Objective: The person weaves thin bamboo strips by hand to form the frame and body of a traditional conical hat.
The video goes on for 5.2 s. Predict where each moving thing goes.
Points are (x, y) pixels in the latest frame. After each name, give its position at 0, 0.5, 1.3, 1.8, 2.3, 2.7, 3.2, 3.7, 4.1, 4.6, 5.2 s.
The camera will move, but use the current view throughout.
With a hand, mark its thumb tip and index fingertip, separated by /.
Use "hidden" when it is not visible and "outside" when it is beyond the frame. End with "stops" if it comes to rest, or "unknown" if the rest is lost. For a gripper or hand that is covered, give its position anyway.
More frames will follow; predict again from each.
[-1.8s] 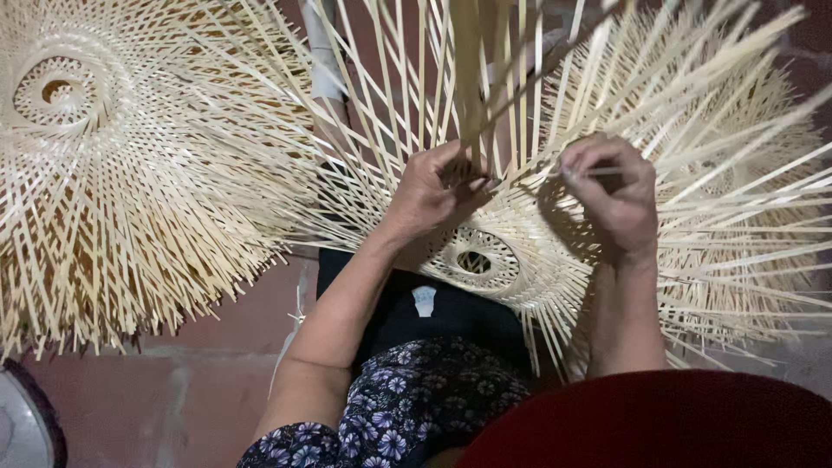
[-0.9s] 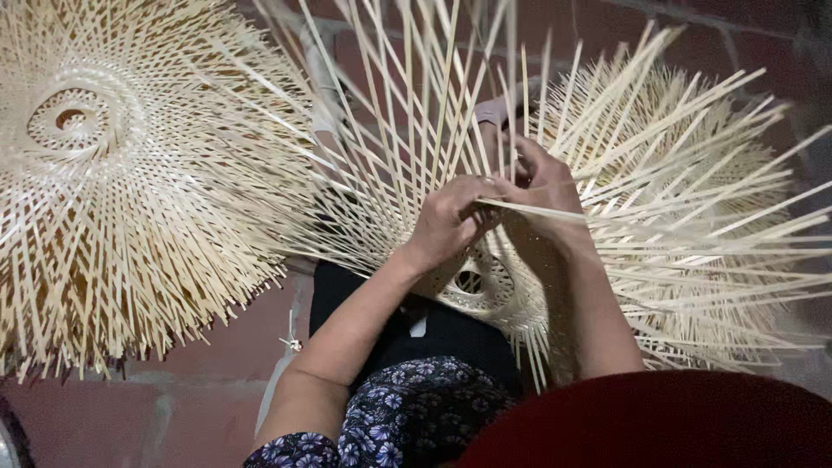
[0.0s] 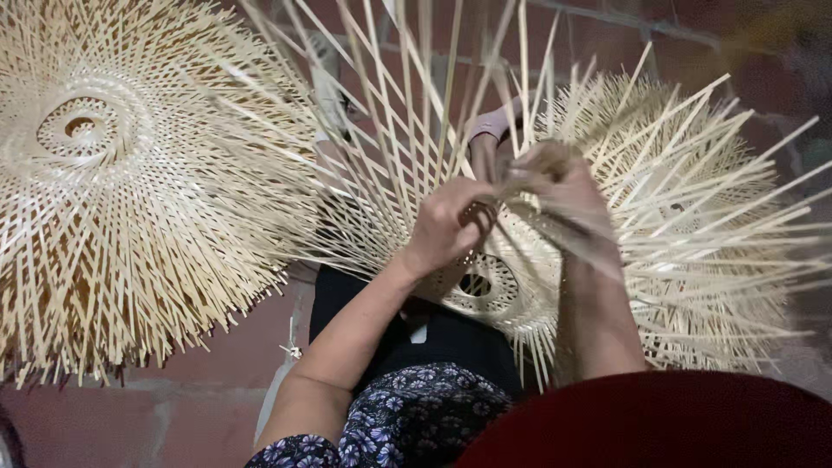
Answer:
left hand: (494, 201)/(500, 192) (484, 210)/(484, 178) (483, 202)/(479, 201) (478, 196)/(473, 181) (487, 193)/(484, 191) (496, 188)/(507, 181) (500, 188)/(517, 183) (496, 194)/(516, 180) (507, 185)/(515, 173) (467, 179)/(447, 172) (481, 196)/(473, 187)
right hand: (504, 181)/(505, 168) (541, 205)/(534, 196) (496, 189)/(492, 170) (520, 192)/(522, 188) (497, 174)/(500, 174) (504, 179)/(509, 166) (521, 178)/(524, 163) (529, 181)/(528, 158) (511, 169)/(517, 156) (516, 179)/(527, 169) (530, 160)/(541, 158)

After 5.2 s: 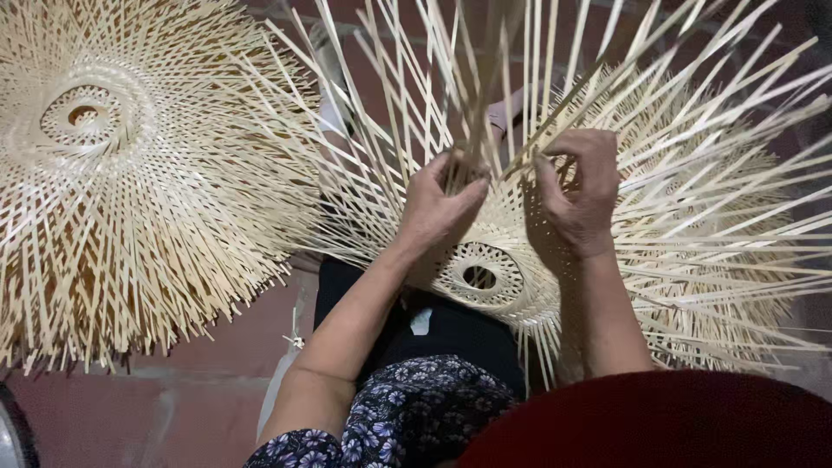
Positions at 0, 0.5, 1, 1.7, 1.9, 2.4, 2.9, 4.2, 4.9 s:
left hand: (485, 187)/(477, 178) (492, 200)/(493, 192) (485, 190)/(479, 161) (490, 183)/(480, 155) (487, 207)/(483, 194) (485, 183)/(480, 170) (484, 210)/(496, 182) (472, 202)/(475, 189) (463, 201)/(469, 193)
right hand: (536, 150)/(547, 148) (506, 150)/(506, 153) (539, 202)/(523, 195) (545, 209)/(533, 199) (482, 180)/(488, 165) (541, 197)/(539, 191) (500, 191)/(499, 177) (482, 186)/(481, 170) (469, 191)/(478, 160)

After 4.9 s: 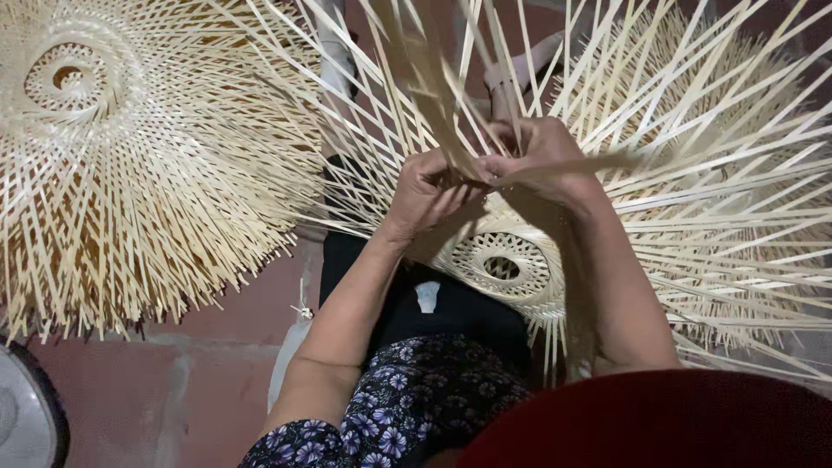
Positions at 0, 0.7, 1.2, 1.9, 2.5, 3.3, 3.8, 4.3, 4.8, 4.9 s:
partly woven bamboo hat with long loose strips: (524, 229) (517, 228) (524, 229) (531, 230) (533, 235) (547, 246) (534, 242) stops
left hand: (477, 178)/(484, 170) (491, 161)/(488, 137) (497, 183)/(497, 178) (488, 168)/(485, 160) (510, 158)/(509, 153) (509, 166)/(499, 128) (510, 170)/(502, 128) (509, 163)/(525, 162) (515, 168)/(522, 151) (528, 164)/(526, 163)
right hand: (484, 165)/(495, 130) (531, 173)/(522, 163) (484, 166)/(486, 145) (497, 147)/(495, 137) (501, 153)/(501, 145) (552, 184)/(547, 176) (542, 177)/(540, 166) (534, 138)/(533, 141) (559, 174)/(563, 170) (543, 157)/(552, 142)

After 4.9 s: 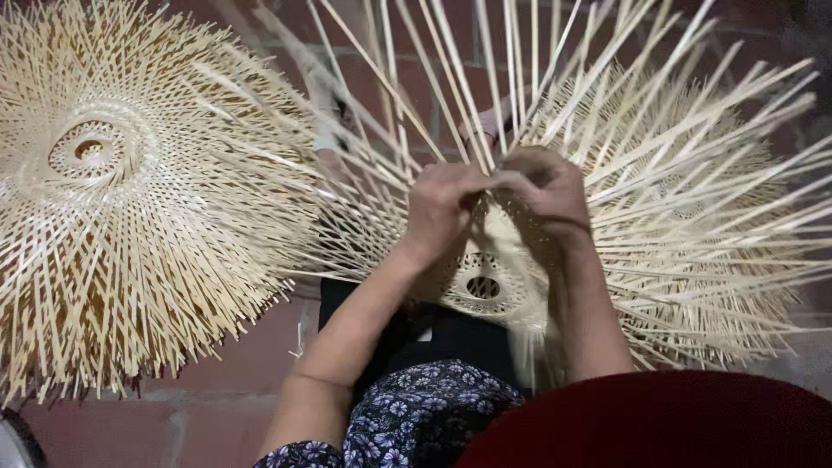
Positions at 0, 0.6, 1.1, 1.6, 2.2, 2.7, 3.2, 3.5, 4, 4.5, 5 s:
partly woven bamboo hat with long loose strips: (507, 248) (503, 254) (507, 257) (503, 254) (497, 254) (500, 254) (500, 251) (503, 253) (498, 250) (494, 250) (524, 251)
left hand: (492, 179)/(490, 179) (479, 184)/(476, 167) (495, 199)/(495, 197) (480, 185)/(476, 177) (481, 191)/(479, 169) (483, 196)/(483, 191) (482, 184)/(475, 155) (487, 194)/(495, 188) (467, 189)/(467, 178) (466, 185)/(465, 179) (469, 193)/(462, 184)
right hand: (502, 171)/(508, 158) (575, 158)/(584, 158) (511, 162)/(524, 164) (536, 180)/(541, 172) (516, 163)/(517, 157) (509, 161)/(508, 149) (521, 163)/(521, 144) (485, 163)/(493, 140) (501, 158)/(506, 152) (496, 153)/(502, 145) (500, 160)/(493, 139)

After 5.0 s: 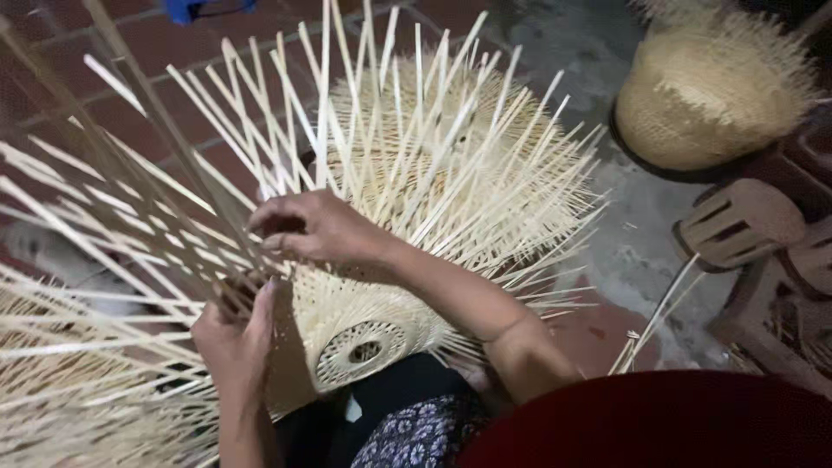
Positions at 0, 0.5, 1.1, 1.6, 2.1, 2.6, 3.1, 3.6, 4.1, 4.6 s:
partly woven bamboo hat with long loose strips: (351, 306) (355, 310) (355, 309) (353, 306) (357, 306) (351, 317) (340, 327) (334, 325) stops
left hand: (267, 286)/(256, 281) (273, 292)/(263, 268) (276, 285)/(267, 266) (277, 285)/(267, 259) (278, 288)/(266, 266) (281, 296)/(271, 277) (282, 289)/(278, 278) (282, 288)/(282, 280) (283, 288)/(275, 272) (304, 294)/(279, 261)
right hand: (267, 246)/(249, 231) (265, 260)/(265, 251) (268, 275)/(272, 260) (276, 268)/(274, 254) (269, 277)/(263, 258) (275, 295)/(244, 264) (289, 264)/(289, 254) (283, 258)/(278, 251) (311, 219)/(307, 204) (312, 231)/(310, 221)

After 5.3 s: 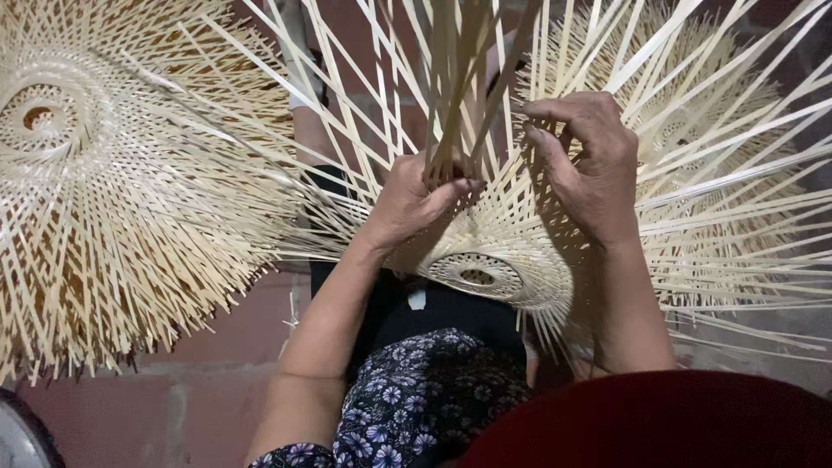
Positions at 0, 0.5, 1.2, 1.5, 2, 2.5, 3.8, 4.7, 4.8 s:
left hand: (470, 180)/(471, 180) (499, 183)/(491, 170) (491, 173)/(488, 167) (512, 183)/(506, 173) (522, 180)/(522, 171) (495, 167)/(489, 147) (510, 170)/(504, 167) (477, 159)/(468, 142) (486, 172)/(477, 148)
right hand: (529, 128)/(532, 116) (545, 135)/(547, 124) (542, 147)/(548, 131) (506, 133)/(516, 121) (502, 134)/(510, 112) (524, 136)/(518, 128) (501, 127)/(510, 120) (520, 141)/(521, 131) (501, 135)/(500, 113)

